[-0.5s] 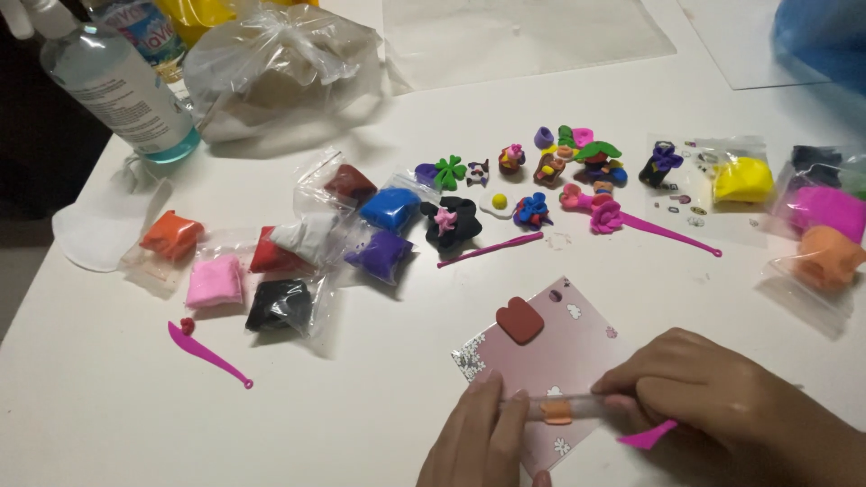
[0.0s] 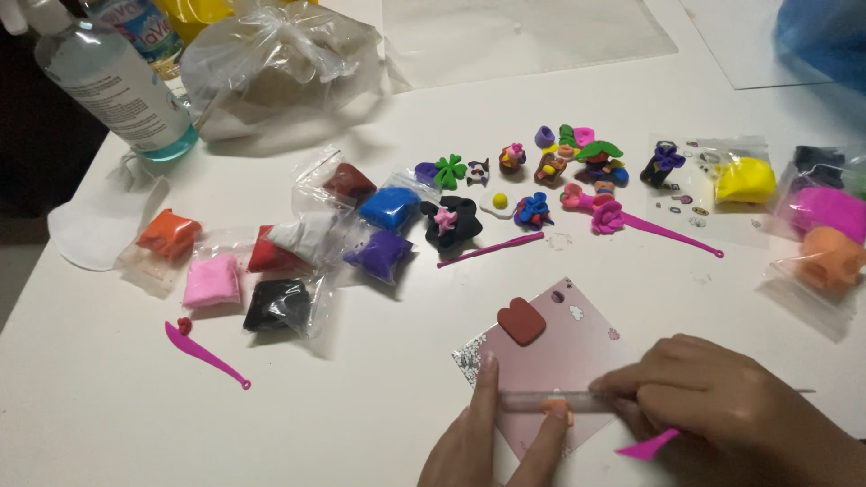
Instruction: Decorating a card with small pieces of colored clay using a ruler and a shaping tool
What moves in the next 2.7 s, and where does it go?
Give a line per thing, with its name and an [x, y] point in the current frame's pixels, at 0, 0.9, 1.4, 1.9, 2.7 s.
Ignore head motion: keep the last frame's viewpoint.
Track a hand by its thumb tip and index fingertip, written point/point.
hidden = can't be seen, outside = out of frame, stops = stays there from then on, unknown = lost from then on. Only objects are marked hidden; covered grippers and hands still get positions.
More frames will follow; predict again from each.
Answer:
clear plastic ruler: [575, 402] [579, 444] [575, 445] [622, 430] [619, 429]
pink clay shaping tool: [648, 445] [693, 472] hidden hidden [741, 454]
pink card with clay pieces: [545, 360] [545, 360] [545, 360] [546, 368] [570, 407]
left hand: [564, 426]/[489, 353] [536, 446]/[514, 417] [551, 432]/[508, 411] [537, 448]/[515, 453] [548, 466]/[527, 371]
right hand: [637, 417]/[650, 432] [645, 439]/[684, 453] [627, 451]/[627, 447] [655, 428]/[705, 440] [707, 427]/[740, 426]

